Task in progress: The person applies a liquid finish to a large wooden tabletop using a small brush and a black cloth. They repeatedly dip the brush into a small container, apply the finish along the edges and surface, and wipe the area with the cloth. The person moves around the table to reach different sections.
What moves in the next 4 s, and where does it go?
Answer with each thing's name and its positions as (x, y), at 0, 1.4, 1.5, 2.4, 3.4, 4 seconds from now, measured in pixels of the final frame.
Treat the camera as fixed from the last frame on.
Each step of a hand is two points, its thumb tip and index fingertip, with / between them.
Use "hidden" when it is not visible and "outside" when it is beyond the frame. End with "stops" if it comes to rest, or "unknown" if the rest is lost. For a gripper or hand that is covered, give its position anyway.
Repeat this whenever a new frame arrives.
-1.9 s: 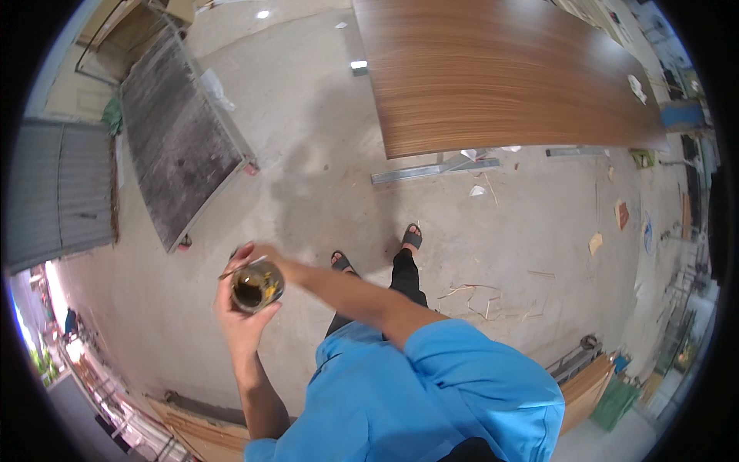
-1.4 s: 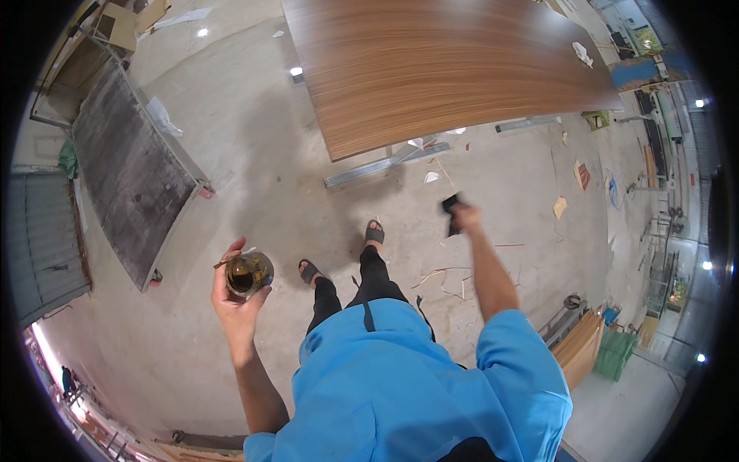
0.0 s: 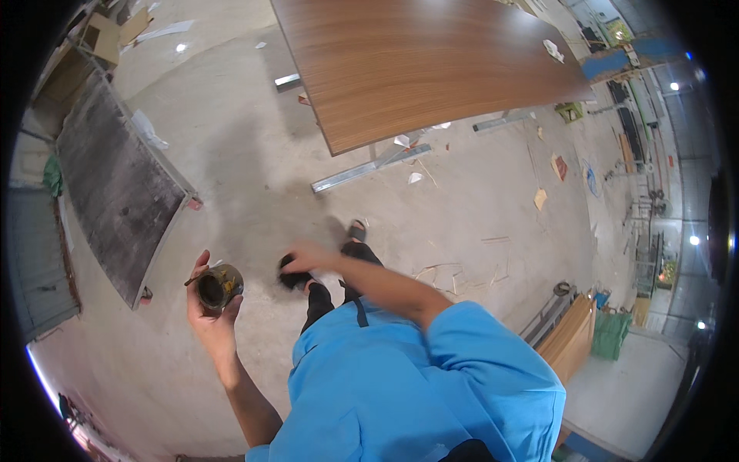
small jar of brown finish: (218, 286) (203, 246) (207, 254) (212, 277) (201, 286) (182, 214)
black cloth: (293, 273) (285, 231) (299, 232) (337, 177) (320, 236) (321, 129)
small thin brush: (193, 280) (178, 241) (181, 248) (186, 270) (178, 280) (164, 209)
left hand: (239, 298)/(207, 265) (225, 256)/(192, 229) (229, 263)/(195, 234) (233, 288)/(204, 258) (224, 297)/(195, 271) (201, 224)/(175, 197)
right hand: (289, 270)/(292, 262) (284, 252)/(275, 242) (305, 239)/(299, 227) (336, 179)/(343, 178) (316, 226)/(321, 221) (329, 125)/(326, 112)

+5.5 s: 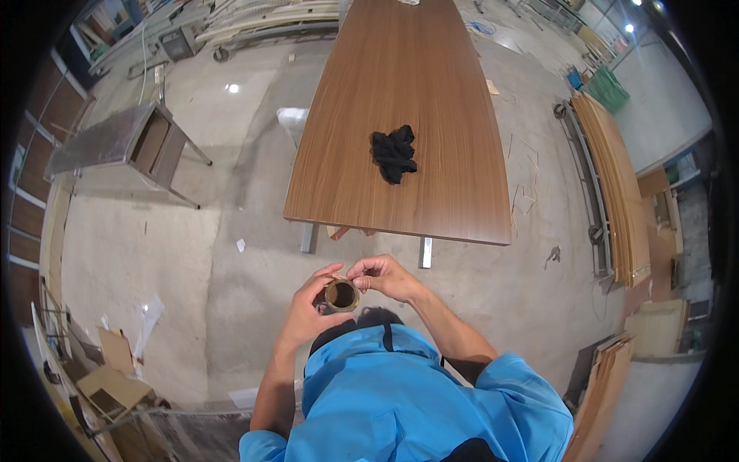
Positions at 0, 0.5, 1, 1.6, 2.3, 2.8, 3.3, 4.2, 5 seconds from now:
small jar of brown finish: (339, 296) (327, 264) (296, 289) (316, 291) (327, 294) (348, 290) (347, 289) (339, 308) (339, 310)
small thin brush: (352, 278) (362, 268) (289, 304) (316, 306) (335, 317) (360, 310) (422, 300) (494, 255) (461, 258)
left hand: (353, 318)/(345, 281) (331, 289)/(320, 249) (290, 312)/(288, 277) (311, 312)/(314, 278) (323, 316)/(327, 284) (347, 313)/(351, 280) (352, 308)/(355, 276) (333, 325)/(338, 292) (335, 328)/(338, 291)
right hand: (353, 282)/(347, 278) (380, 278)/(380, 271) (299, 309)/(299, 306) (328, 315)/(328, 311) (341, 326)/(343, 323) (366, 321)/(367, 316) (418, 296)/(420, 293) (493, 255)/(494, 253) (465, 256)/(467, 254)

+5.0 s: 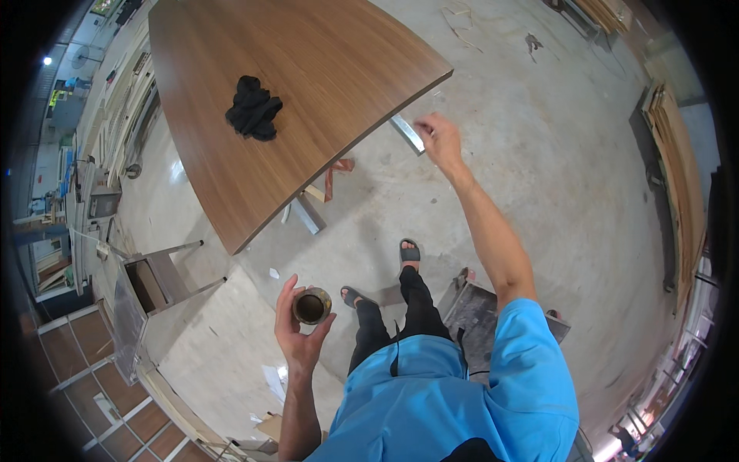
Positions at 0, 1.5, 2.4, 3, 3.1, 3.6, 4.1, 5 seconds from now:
small jar of brown finish: (311, 306) (295, 315) (230, 240) (235, 203) stops
small thin brush: (420, 126) (385, 148) (366, 160) (395, 136) (382, 143) (402, 126) (448, 91) (440, 106)
left hand: (334, 316)/(302, 286) (323, 323)/(288, 294) (249, 236)/(226, 227) (249, 200)/(224, 194) (245, 205)/(218, 201) (248, 460)/(218, 432) outside (289, 262)/(283, 252)
right hand: (422, 120)/(423, 116) (384, 148)/(383, 143) (365, 162)/(365, 157) (393, 144)/(393, 140) (390, 146)/(389, 141) (404, 126)/(405, 123) (445, 98)/(445, 96) (442, 104)/(442, 100)

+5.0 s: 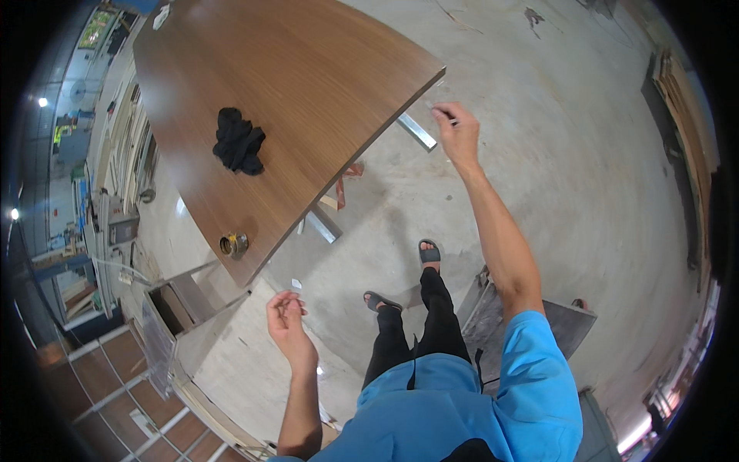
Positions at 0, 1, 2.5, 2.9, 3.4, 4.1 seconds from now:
small jar of brown finish: (233, 245) (233, 245) (258, 356) (266, 336) (267, 340) (267, 326)
small thin brush: (436, 111) (337, 214) (258, 363) (260, 344) (261, 349) (293, 317)
left hand: (293, 301)/(287, 291) (257, 242)/(222, 238) (281, 344)/(247, 341) (290, 326)/(256, 322) (290, 327)/(255, 325) (289, 318)/(258, 306)
right hand: (438, 107)/(438, 104) (335, 219)/(333, 214) (266, 364)/(263, 366) (271, 344)/(269, 346) (270, 349)/(264, 348) (301, 318)/(298, 314)

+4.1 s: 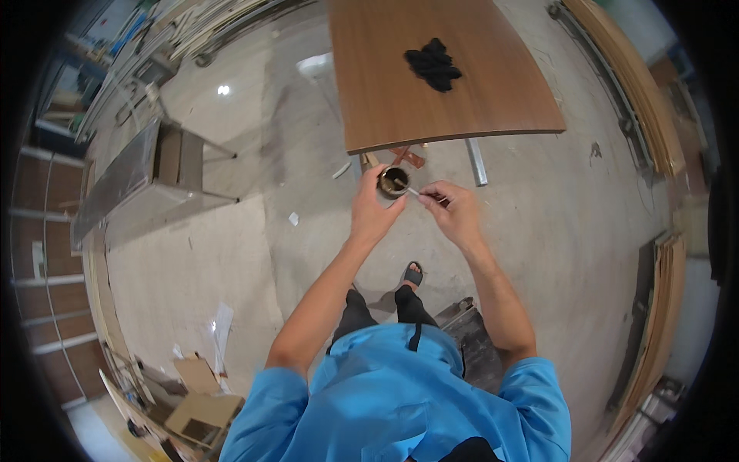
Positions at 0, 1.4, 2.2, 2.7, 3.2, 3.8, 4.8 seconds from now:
small jar of brown finish: (393, 182) (343, 228) (311, 232) (302, 232) (322, 227) (349, 217) (326, 222)
small thin brush: (415, 193) (402, 161) (367, 166) (401, 159) (414, 156) (484, 147) (357, 170)
left hand: (402, 195)/(384, 165) (355, 239)/(337, 212) (324, 243)/(303, 217) (318, 242)/(297, 216) (334, 240)/(315, 210) (359, 233)/(343, 200) (343, 235)/(318, 207)
right hand: (423, 198)/(424, 192) (401, 166)/(402, 162) (366, 170)/(368, 167) (396, 165)/(398, 162) (419, 161)/(421, 158) (485, 151)/(486, 149) (361, 173)/(362, 169)

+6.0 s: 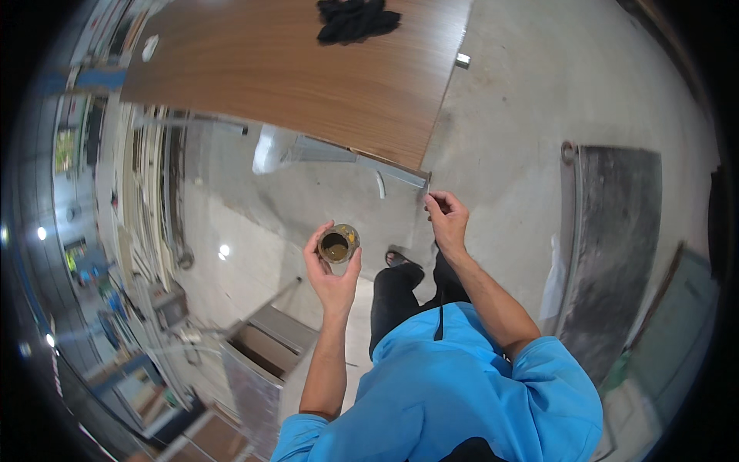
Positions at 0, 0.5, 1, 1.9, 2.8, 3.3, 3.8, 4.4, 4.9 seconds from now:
small jar of brown finish: (337, 245) (311, 227) (303, 230) (293, 236) (287, 237) (277, 240) (275, 239) (272, 238) (267, 235)
small thin brush: (428, 188) (409, 180) (408, 169) (415, 171) (417, 172) (392, 167) (383, 160) (356, 151) (366, 150)
left hand: (359, 250)/(321, 228) (326, 242)/(303, 208) (317, 245)/(297, 211) (310, 249)/(286, 218) (302, 250)/(279, 221) (294, 253)/(269, 224) (291, 251)/(266, 222) (288, 249)/(263, 221) (283, 247)/(259, 220)
right hand: (426, 198)/(426, 196) (404, 186)/(404, 185) (402, 175)/(403, 174) (413, 178)/(416, 175) (413, 180)/(414, 177) (386, 170)/(388, 169) (381, 164)/(383, 161) (359, 159)/(361, 156) (363, 157)/(366, 154)

